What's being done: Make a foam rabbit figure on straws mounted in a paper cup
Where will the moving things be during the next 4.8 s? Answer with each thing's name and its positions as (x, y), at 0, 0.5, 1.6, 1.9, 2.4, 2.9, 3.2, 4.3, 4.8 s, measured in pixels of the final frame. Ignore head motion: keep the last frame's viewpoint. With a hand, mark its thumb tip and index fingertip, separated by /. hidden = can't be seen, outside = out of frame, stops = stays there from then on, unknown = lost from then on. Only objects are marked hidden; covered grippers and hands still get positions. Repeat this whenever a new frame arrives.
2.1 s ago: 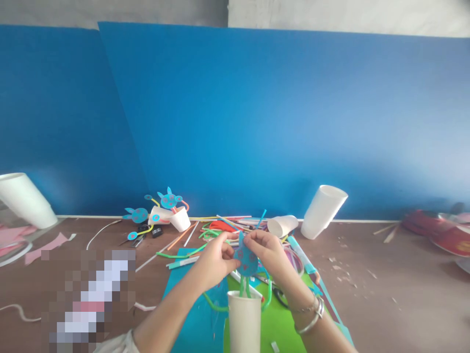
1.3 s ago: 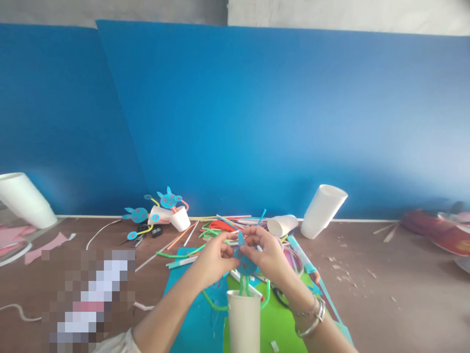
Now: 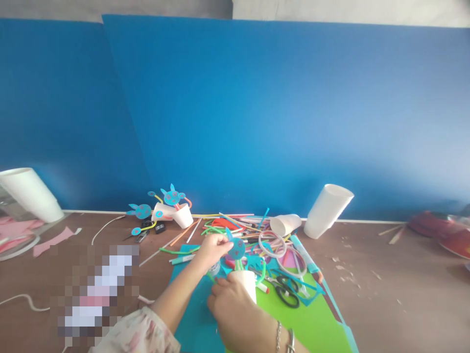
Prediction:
paper cup rabbit puppet with green straws: (245, 281) (241, 297) (247, 286) stops
blue foam rabbit ear: hidden hidden hidden hidden hidden hidden (222, 230) (232, 231) (235, 232)
left hand: (233, 244)/(229, 251) (231, 236)/(231, 238) (249, 253)/(256, 251) (247, 247)/(250, 247) (234, 245)/(237, 240) (231, 247)/(239, 249) (232, 229)/(224, 232) (239, 234)/(234, 239) (241, 235)/(238, 240)
right hand: (220, 321)/(216, 315) (228, 266)/(219, 259) (251, 234)/(250, 239) (251, 236)/(248, 239) (245, 241)/(240, 245) (242, 241)/(241, 250) (259, 236)/(254, 239) (241, 242)/(241, 248) (241, 240)/(244, 248)

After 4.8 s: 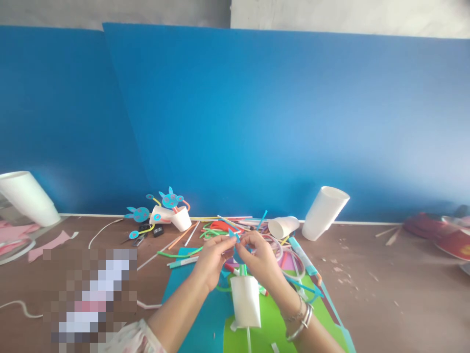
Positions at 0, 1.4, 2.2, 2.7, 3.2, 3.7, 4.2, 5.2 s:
blue foam rabbit ear: (233, 235) (234, 234) (234, 234) (236, 236) (236, 236) (237, 238) (237, 238) (242, 242)
left hand: (239, 238)/(236, 243) (236, 236)/(233, 245) (234, 237)/(233, 245) (236, 240)/(237, 245) (236, 240)/(236, 249) (236, 241)/(237, 251) (237, 242)/(237, 254) (240, 249)/(240, 255)

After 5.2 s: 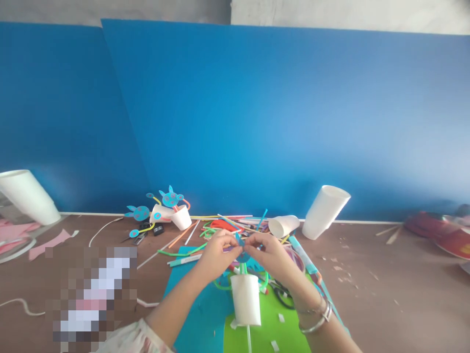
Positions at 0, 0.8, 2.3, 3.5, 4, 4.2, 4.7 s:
blue and white glue pen: (303, 255) (303, 255) (303, 255) hidden (296, 234) (268, 236) (261, 242)
left hand: (241, 247)/(240, 253) (238, 253)/(235, 239) (244, 255)/(237, 244) (244, 248)/(242, 247) stops
right hand: (245, 245)/(243, 251) (248, 235)/(249, 239) (245, 241)/(249, 230) unknown

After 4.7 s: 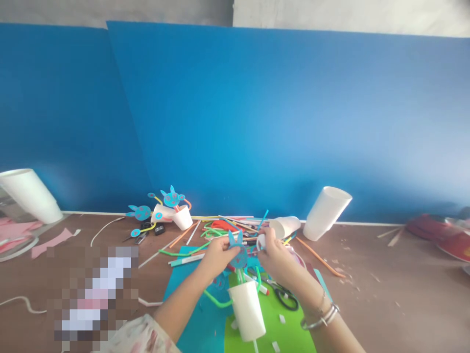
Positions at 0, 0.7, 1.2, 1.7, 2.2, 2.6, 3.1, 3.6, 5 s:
blue and white glue pen: (261, 242) (249, 247) (270, 234) (267, 241) (250, 241) (241, 236) (248, 245) (245, 242) (262, 235)
left hand: (243, 249)/(243, 247) (237, 250)/(241, 249) (238, 255)/(239, 253) (235, 257)/(233, 244) (243, 243)/(245, 235) (230, 229)/(232, 229) (237, 234)/(236, 241) (239, 235)/(239, 237) (237, 236)/(234, 225)
right hand: (264, 251)/(257, 235) (253, 251)/(243, 241) (265, 237)/(264, 227) (266, 246)/(264, 243) (238, 245)/(244, 245) (249, 238)/(245, 239) (246, 249)/(243, 234) (242, 243)/(239, 240) (263, 241)/(256, 234)

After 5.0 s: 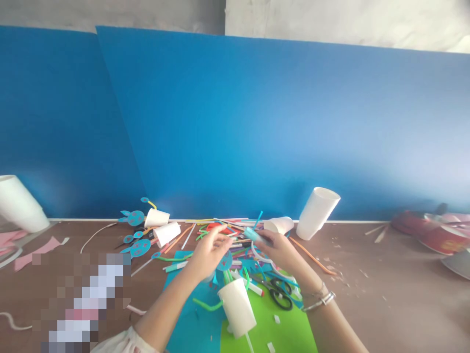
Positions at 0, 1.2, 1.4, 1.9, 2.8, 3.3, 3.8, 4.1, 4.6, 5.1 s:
paper cup rabbit puppet with green straws: (234, 294) (217, 324) (210, 326) (197, 319) (202, 314) (209, 303) (210, 302) (218, 302) (219, 301) (223, 299)
blue and white glue pen: (256, 237) (269, 246) stops
blue foam rabbit ear: hidden (226, 256) (220, 257) (214, 253) (216, 249) (215, 239) (220, 241) (222, 243) stops
small blue foam paw: hidden hidden hidden hidden hidden (235, 274) (240, 280) (245, 280) (244, 280) (244, 264)
left hand: (232, 239)/(229, 228) (218, 280)/(233, 243) (215, 279)/(229, 243) (208, 270)/(216, 238) (209, 265)/(217, 238) (212, 253)/(216, 228) (214, 255)/(219, 230) (216, 256)/(219, 231) (213, 258)/(219, 233) (218, 253)/(218, 232)
right hand: (257, 243)/(251, 236) (224, 278)/(223, 286) (216, 285)/(216, 288) (211, 285)/(212, 282) (231, 273)/(226, 272) (238, 276)/(234, 275) (242, 280)/(237, 281) (248, 278)/(241, 280) (249, 277)/(238, 283) (245, 262)/(240, 264)

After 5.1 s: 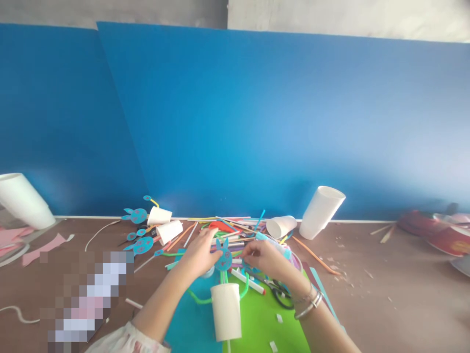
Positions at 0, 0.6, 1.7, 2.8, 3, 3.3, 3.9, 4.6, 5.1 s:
blue and white glue pen: (270, 242) (270, 242) (264, 234) (274, 236) stops
small blue foam paw: (246, 263) hidden hidden hidden hidden hidden (227, 249) (227, 248) (231, 251)
left hand: (220, 252)/(221, 231) (221, 244)/(224, 242) (222, 243)/(225, 236) (235, 240)/(235, 245) (235, 240)/(236, 246) (237, 241)/(236, 246) (226, 230)/(232, 238) (229, 231)/(234, 225) (231, 233)/(242, 228)
right hand: (247, 261)/(242, 263) (245, 247)/(240, 246) (267, 245)/(264, 250) (242, 243)/(237, 247) (241, 243)/(239, 249) (240, 241)/(240, 249) (244, 234)/(243, 240) (233, 250)/(234, 258) (235, 251)/(236, 258)

